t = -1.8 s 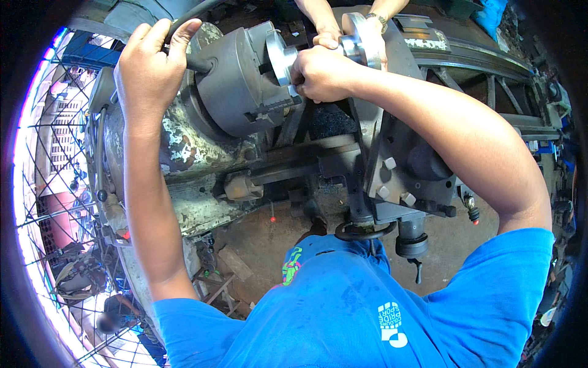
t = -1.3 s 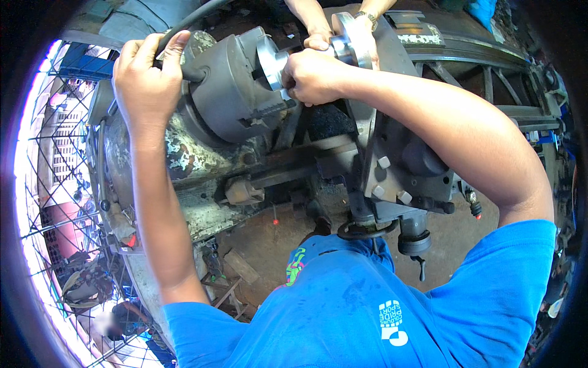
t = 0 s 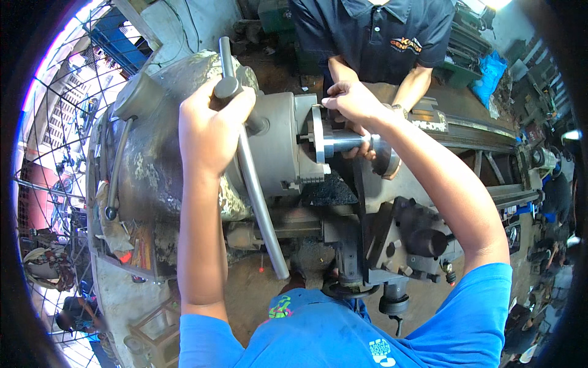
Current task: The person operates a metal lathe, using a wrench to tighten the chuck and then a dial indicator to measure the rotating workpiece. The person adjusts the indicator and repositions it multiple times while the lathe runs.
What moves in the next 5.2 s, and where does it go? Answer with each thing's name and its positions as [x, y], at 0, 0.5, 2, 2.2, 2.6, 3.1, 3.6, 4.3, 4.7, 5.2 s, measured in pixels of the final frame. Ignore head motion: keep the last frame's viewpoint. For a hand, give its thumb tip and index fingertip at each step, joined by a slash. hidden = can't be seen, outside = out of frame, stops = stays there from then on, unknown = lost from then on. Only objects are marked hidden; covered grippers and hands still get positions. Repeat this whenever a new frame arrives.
T-handle chuck wrench: [242, 138] [244, 138] [239, 84] [238, 85] [251, 78] [248, 62] [251, 66] [253, 73] [244, 77] [243, 75]
flanged steel workpiece: [345, 142] [343, 137] [349, 145] [347, 144] [343, 156] [343, 156] [343, 156] [343, 156] [347, 140] [346, 139]
left hand: [248, 91]/[246, 96] [249, 94]/[251, 98] [260, 96]/[234, 67] [245, 104]/[251, 66] [258, 101]/[259, 67] [246, 101]/[225, 84] [222, 92]/[229, 66] [239, 102]/[238, 68] [240, 105]/[227, 75] [238, 105]/[225, 76]
right hand: [323, 102]/[328, 93] [321, 106]/[322, 103] [317, 102]/[316, 101] [320, 102]/[318, 98] [213, 33]/[219, 11] [231, 37]/[247, 34] [288, 24]/[296, 23] [347, 76]/[353, 70] [317, 102]/[320, 110] [316, 102]/[320, 108]

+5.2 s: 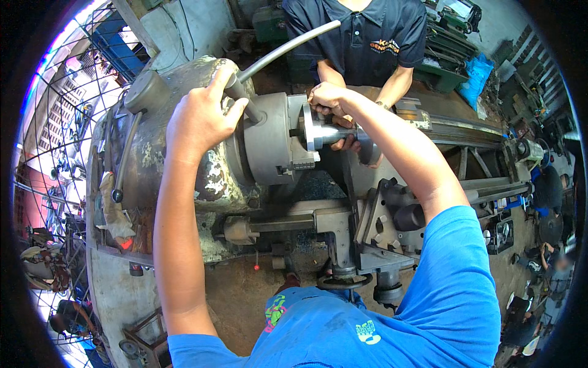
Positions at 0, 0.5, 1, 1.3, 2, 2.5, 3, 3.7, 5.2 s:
T-handle chuck wrench: [246, 75] [246, 75] [247, 75] [247, 74] [247, 75] [259, 73] [251, 74] stops
left hand: [241, 99]/[231, 74] [240, 100]/[233, 72] [242, 100]/[232, 72] [242, 97]/[235, 67] [243, 92]/[229, 79] [254, 87]/[236, 73] [249, 88]/[235, 73] stops
right hand: [306, 103]/[311, 109] [306, 101]/[311, 105] [323, 94]/[327, 101] [340, 152]/[335, 150] [282, 38]/[291, 36] [316, 30]/[332, 44] [306, 94]/[306, 98] [304, 101]/[304, 108] [311, 104]/[312, 105]

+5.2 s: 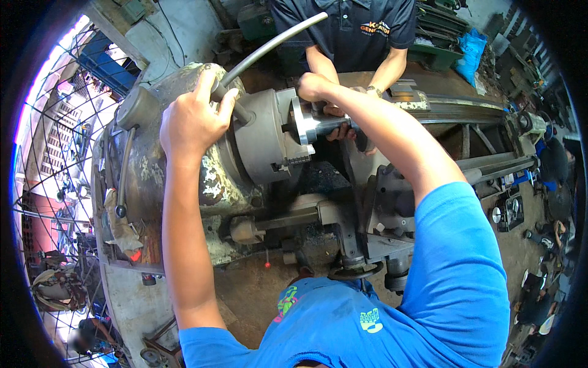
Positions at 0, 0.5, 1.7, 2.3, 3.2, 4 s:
T-handle chuck wrench: [231, 75] [234, 75] [238, 68] [232, 72] [243, 70] [227, 71]
left hand: [233, 93]/[217, 77] [235, 91]/[218, 78] [217, 94]/[215, 71] [211, 88]/[213, 65] [215, 94]/[223, 68] [228, 85]/[217, 77]
right hand: [303, 96]/[304, 97] [310, 15]/[306, 15] [289, 28]/[309, 30] [301, 33]/[304, 19] [329, 149]/[332, 147] [389, 123]/[390, 119]

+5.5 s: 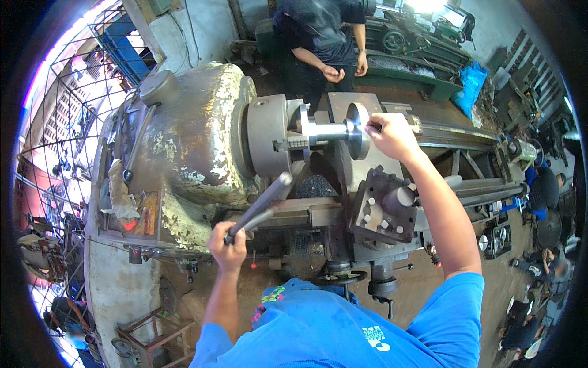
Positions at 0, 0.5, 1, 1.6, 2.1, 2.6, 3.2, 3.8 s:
T-handle chuck wrench: [257, 212] [289, 153] [291, 151] [292, 154] [287, 165] [285, 169] [259, 87] [288, 95]
left hand: [238, 227]/[233, 228] [274, 161]/[268, 117] [272, 160]/[269, 118] [273, 163]/[269, 120] [270, 174]/[272, 133] [268, 178]/[273, 138] [255, 90]/[255, 79] [270, 107]/[273, 90]
right hand: [368, 128]/[370, 126] [309, 98]/[313, 108] [307, 109]/[306, 115] [307, 103]/[305, 107] [306, 105]/[309, 106] [325, 100]/[328, 100] [309, 87]/[315, 75] [318, 100]/[340, 95]

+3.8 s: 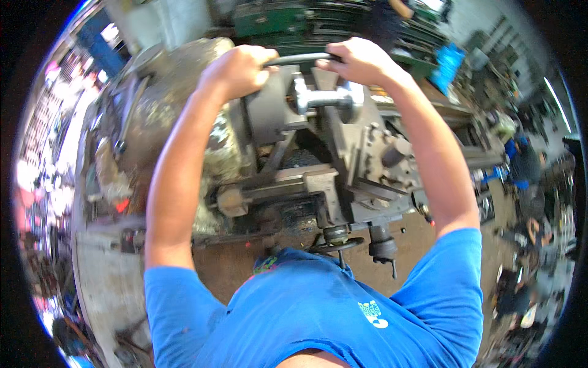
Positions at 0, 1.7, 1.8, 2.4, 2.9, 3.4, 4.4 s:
T-handle chuck wrench: [287, 60] [266, 37] [266, 37] [269, 37] [267, 38] [270, 36] [262, 36]
left hand: [269, 70]/[272, 56] [258, 44]/[254, 32] [259, 45]/[255, 32] [263, 46]/[261, 33] [263, 47]/[260, 31] [250, 57]/[241, 31] [255, 44]/[249, 35]
right hand: [316, 64]/[335, 61] [440, 128]/[441, 123] [447, 142]/[447, 138] [436, 253]/[433, 255] [438, 247]/[436, 250] [426, 237]/[426, 240] [438, 285]/[437, 287]

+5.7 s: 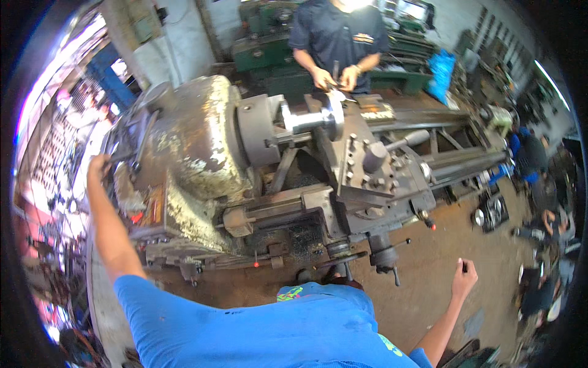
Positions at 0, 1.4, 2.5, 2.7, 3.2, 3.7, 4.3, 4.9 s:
dial indicator on magnetic stand: [335, 92] [335, 92] [329, 78] [328, 80] [326, 81] [327, 82] [332, 81] [325, 84]
left hand: [108, 157]/[106, 160] [325, 249]/[318, 239] [321, 78]/[313, 80] [325, 78]/[322, 83] [322, 77]/[322, 81] [323, 76]/[323, 81] [325, 77]/[326, 83] [321, 76]/[322, 80]
right hand: [461, 262]/[462, 265] [436, 217]/[434, 217] [344, 69]/[344, 71] [344, 88]/[342, 88] [340, 89]/[346, 94] [348, 102]/[350, 107] [341, 87]/[333, 91] [332, 81]/[327, 89]

